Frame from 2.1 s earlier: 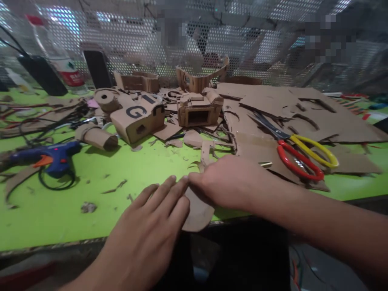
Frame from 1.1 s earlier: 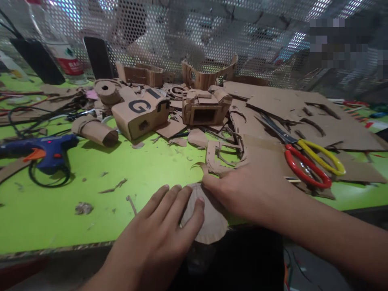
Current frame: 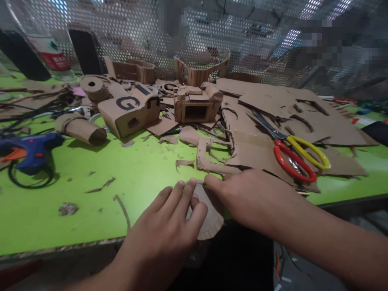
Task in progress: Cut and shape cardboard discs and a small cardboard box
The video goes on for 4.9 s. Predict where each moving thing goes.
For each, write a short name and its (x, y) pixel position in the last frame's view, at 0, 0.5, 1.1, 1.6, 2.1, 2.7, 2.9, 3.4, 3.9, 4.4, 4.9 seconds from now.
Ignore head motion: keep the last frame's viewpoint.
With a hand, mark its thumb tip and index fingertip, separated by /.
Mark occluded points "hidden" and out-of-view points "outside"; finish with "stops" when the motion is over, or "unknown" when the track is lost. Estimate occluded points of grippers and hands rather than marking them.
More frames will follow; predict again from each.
round cardboard disc with rim: (206, 212) (210, 214) (211, 214) (211, 214) (213, 212) (216, 210) stops
thin metal craft knife: (301, 193) (299, 175) (286, 170) (286, 173) (294, 168) (306, 185) (307, 186) (307, 186) (306, 185) (305, 185) (348, 217)
left hand: (178, 217)/(198, 203) (178, 217)/(198, 208) (177, 220)/(199, 207) (177, 217)/(198, 207) (185, 214)/(201, 207) (187, 216)/(204, 202) (190, 214)/(207, 201) (188, 212)/(207, 203) (181, 218)/(209, 203) (178, 218)/(209, 203) (182, 215)/(206, 206)
right hand: (223, 187)/(215, 193) (222, 184)/(220, 185) (218, 184)/(220, 187) (220, 185)/(217, 190) (221, 185)/(218, 191) (227, 187)/(226, 192) (227, 187)/(226, 192) (235, 192)/(233, 195) (231, 186)/(227, 182) (227, 188)/(225, 192) (244, 194)/(237, 200)

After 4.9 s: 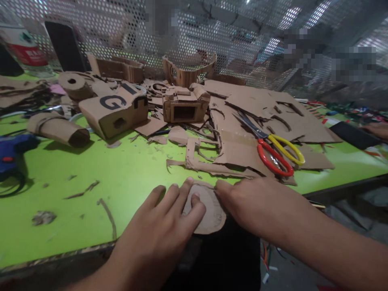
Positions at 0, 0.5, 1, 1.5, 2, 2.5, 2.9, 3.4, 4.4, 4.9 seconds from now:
round cardboard disc with rim: (206, 209) (198, 206) (167, 106) (170, 113) (155, 121) (156, 130) (156, 129) (155, 127) (158, 130) (155, 131)
thin metal craft knife: (317, 206) (208, 139) hidden hidden hidden hidden hidden hidden hidden hidden
left hand: (171, 216)/(195, 205) (168, 191)/(188, 190) (150, 117)/(161, 95) (154, 106)/(152, 122) (159, 113)/(152, 127) (162, 123)/(155, 131) (161, 123)/(153, 132) (163, 130)/(153, 136) (155, 127)/(156, 134) (163, 127)/(162, 135)
right hand: (231, 192)/(224, 197) (219, 137)/(219, 138) (176, 96)/(176, 107) (176, 101)/(176, 99) (153, 123)/(156, 119) (152, 128)/(158, 127) (154, 130)/(160, 131) (151, 132)/(159, 132) (147, 129)/(151, 132) (148, 132)/(153, 135)

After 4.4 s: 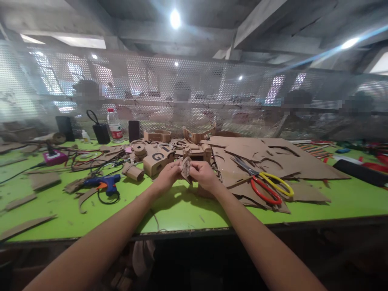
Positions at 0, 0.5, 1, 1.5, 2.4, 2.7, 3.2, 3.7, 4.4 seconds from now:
left hand: (185, 168)/(185, 171) (189, 168)/(188, 172) (188, 168)/(183, 170) (184, 170)/(183, 173) (180, 168)/(176, 170) (180, 165)/(181, 165) (182, 165)/(179, 165) (183, 162)/(176, 167) (181, 169)/(184, 167)
right hand: (180, 169)/(181, 170) (181, 170)/(183, 172) (183, 167)/(186, 172) (182, 168)/(186, 171) (181, 171)/(184, 167) (183, 169)/(183, 169) (184, 170)/(181, 173) (188, 165)/(179, 163) (186, 167)/(178, 168)

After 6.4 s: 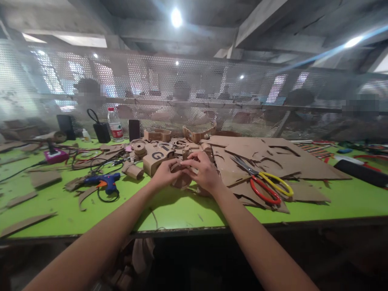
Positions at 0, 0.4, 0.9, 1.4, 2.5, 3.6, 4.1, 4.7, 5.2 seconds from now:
round cardboard disc with rim: (182, 176) (183, 177) (182, 176) (185, 176) (186, 174) (193, 159) (181, 163) (181, 165) (182, 167)
small cardboard box printed with G: (156, 161) (156, 161) (156, 161) (156, 161) (156, 161) (160, 160) (179, 150) (183, 153) (183, 155)
left hand: (185, 172)/(183, 169) (186, 173)/(184, 171) (184, 162)/(181, 169) (188, 172)/(185, 171) (185, 163)/(182, 166) (160, 159)/(155, 150) (170, 148)/(176, 156) (177, 156)/(176, 160) (178, 157)/(176, 164)
right hand: (185, 167)/(183, 164) (186, 166)/(186, 171) (186, 166)/(185, 171) (192, 160)/(193, 164) (186, 163)/(189, 164) (200, 152)/(203, 156) (192, 162)/(185, 163) stops

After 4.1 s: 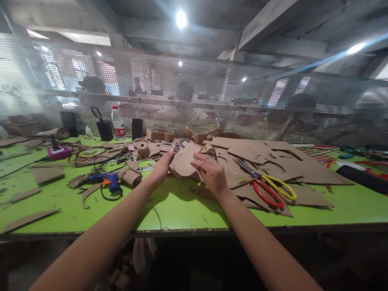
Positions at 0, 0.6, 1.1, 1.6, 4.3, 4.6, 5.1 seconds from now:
round cardboard disc with rim: (186, 162) (185, 165) (186, 167) (191, 160) (189, 174) (169, 214) (168, 228)
small cardboard box printed with G: (184, 150) (187, 153) (188, 155) (181, 159) (162, 170) stops
scissors with red and yellow handles: (259, 179) (259, 179) (259, 179) (259, 179) (236, 228) (206, 274) (207, 284)
left hand: (174, 148)/(179, 156) (182, 156)/(180, 160) (183, 157)/(180, 164) (175, 156)/(175, 155) (203, 180)/(196, 180) (187, 221)/(180, 223) (186, 233)/(181, 236)
right hand: (197, 162)/(190, 163) (198, 164)/(186, 161) (197, 165)/(187, 161) (197, 158)/(198, 159) (221, 232)/(217, 218) outside/(189, 265) outside/(186, 283)

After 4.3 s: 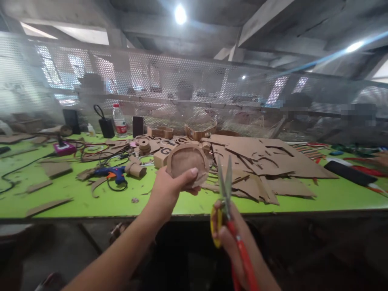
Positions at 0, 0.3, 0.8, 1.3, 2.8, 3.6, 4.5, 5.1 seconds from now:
round cardboard disc with rim: (187, 165) (171, 196) (170, 207) (178, 217) (175, 211) (172, 222) (170, 220) (179, 218)
scissors with red and yellow handles: (227, 210) (198, 249) (201, 257) (208, 263) (215, 272) (208, 274) (207, 281) (211, 277)
left hand: (199, 169)/(194, 170) (186, 200)/(180, 204) (185, 210)/(181, 214) (193, 222)/(188, 225) (182, 219)/(167, 230) (188, 231)/(182, 247) (184, 218)/(180, 219) (192, 221)/(186, 229)
right hand: (215, 214)/(212, 203) (191, 276)/(187, 238) (191, 275)/(185, 251) (203, 290)/(192, 259) (208, 288)/(199, 272) outside/(194, 277) outside/(196, 280) outside/(198, 279)

